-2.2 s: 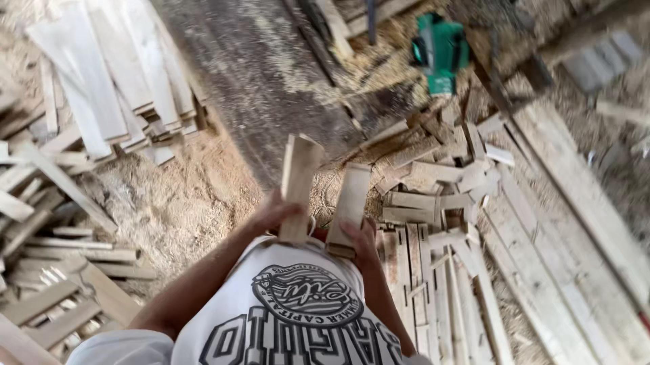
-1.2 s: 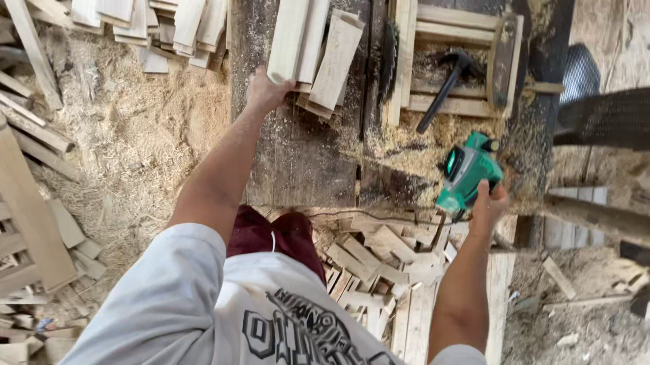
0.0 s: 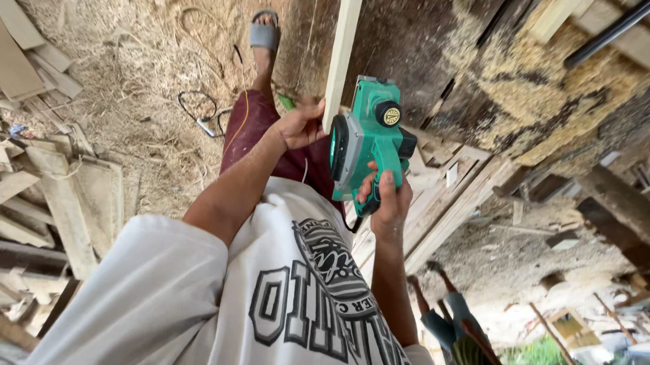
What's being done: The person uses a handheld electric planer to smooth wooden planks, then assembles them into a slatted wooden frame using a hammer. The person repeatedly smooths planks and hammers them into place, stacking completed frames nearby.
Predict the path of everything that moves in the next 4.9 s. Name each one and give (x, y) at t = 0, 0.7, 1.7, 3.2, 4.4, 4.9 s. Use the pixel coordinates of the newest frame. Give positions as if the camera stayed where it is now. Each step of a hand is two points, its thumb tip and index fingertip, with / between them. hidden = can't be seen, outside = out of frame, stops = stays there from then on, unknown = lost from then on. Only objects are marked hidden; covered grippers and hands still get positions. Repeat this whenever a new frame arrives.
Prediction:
green electric planer: (370, 142) (350, 149) (388, 44) (366, 129) (353, 69) (457, 111)
pale wooden plank: (342, 56) (349, 64) (354, 74) hidden (355, 101) (358, 81)
right hand: (388, 173)/(372, 165) (353, 182)/(345, 181) (451, 0)/(428, 19) (367, 153)/(365, 154) (371, 14)/(367, 38) (482, 124)/(460, 115)

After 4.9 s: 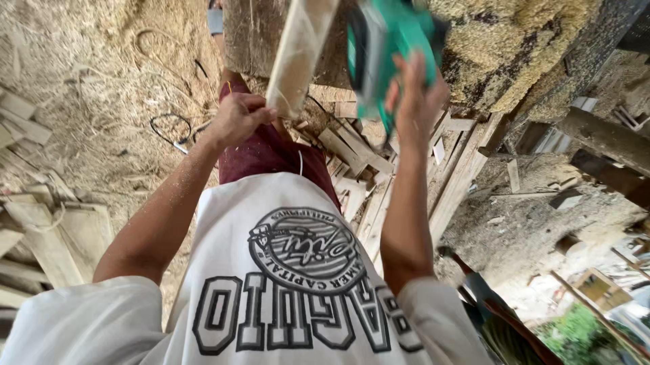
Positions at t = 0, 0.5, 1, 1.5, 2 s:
green electric planer: (394, 53) (413, 203) (374, 151) (355, 138) (308, 136)
pale wooden plank with brown patch: hidden hidden (322, 25) (278, 49) (293, 49)
left hand: (274, 113)/(277, 112) outside (320, 81)/(314, 45) (268, 69)/(296, 74) (283, 60)/(312, 67)
right hand: (415, 55)/(399, 57) (435, 207)/(416, 209) (385, 160)/(373, 165) (371, 158)/(362, 161) (318, 158)/(316, 168)

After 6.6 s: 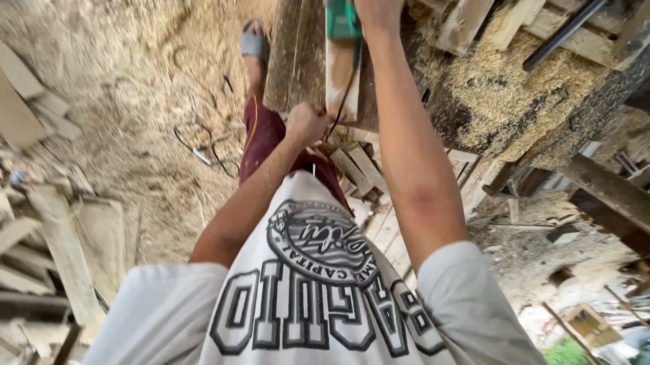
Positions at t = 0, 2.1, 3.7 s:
green electric planer: (343, 17) (413, 230) (327, 144)
right hand: outside/(358, 3) (440, 238)/(419, 235) (332, 161)/(329, 170)

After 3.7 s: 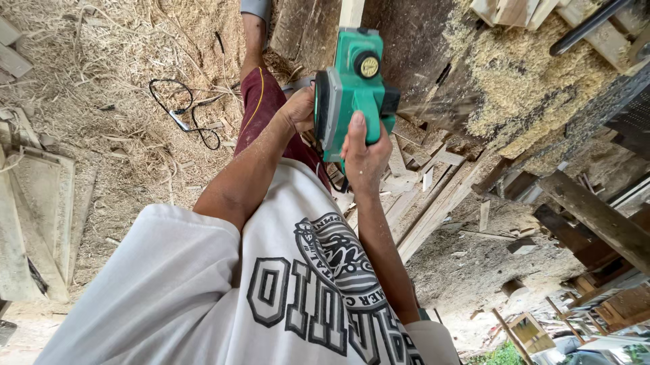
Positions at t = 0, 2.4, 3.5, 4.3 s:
green electric planer: (353, 94) (361, 24) outside (376, 134)
pale wooden plank with tan streak: (351, 14) hidden (329, 23) (316, 41)
left hand: (336, 82)/(347, 86) (298, 10)/(300, 10) (307, 83)/(313, 88) (304, 71)/(317, 84)
right hand: (359, 113)/(348, 127) (364, 8)/(352, 32) outside (381, 157)/(367, 164)

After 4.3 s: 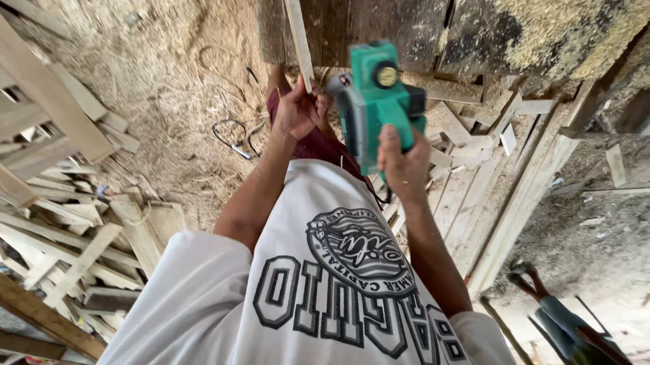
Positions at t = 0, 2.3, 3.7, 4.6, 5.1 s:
green electric planer: (379, 106) (437, 193) (339, 112) (398, 88) (435, 74)
pale wooden plank with tan streak: (299, 39) outside stops
light wooden plank: hidden hidden (326, 24) (325, 59) (317, 19)
right hand: (389, 129)/(382, 142) (465, 189)/(444, 198) (345, 135)/(345, 149) unknown

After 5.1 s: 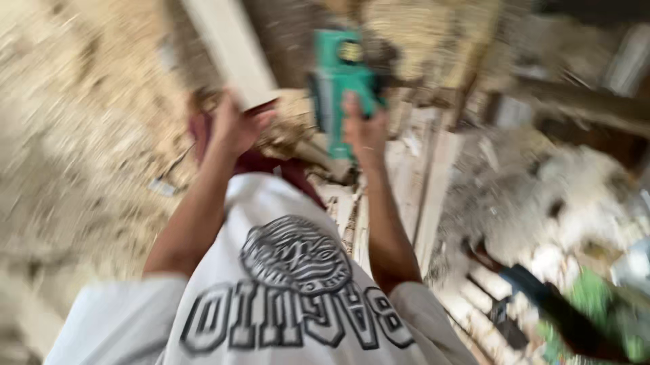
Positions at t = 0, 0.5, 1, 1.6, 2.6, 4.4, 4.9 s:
green electric planer: (345, 91) (283, 124) (257, 83) outside outside outside (387, 164)
light wooden plank: (232, 49) hidden hidden hidden (216, 62) (214, 48) hidden
right hand: (347, 98)/(340, 109) (284, 141)/(288, 147) (250, 110)/(259, 112) outside outside outside (400, 161)/(380, 170)

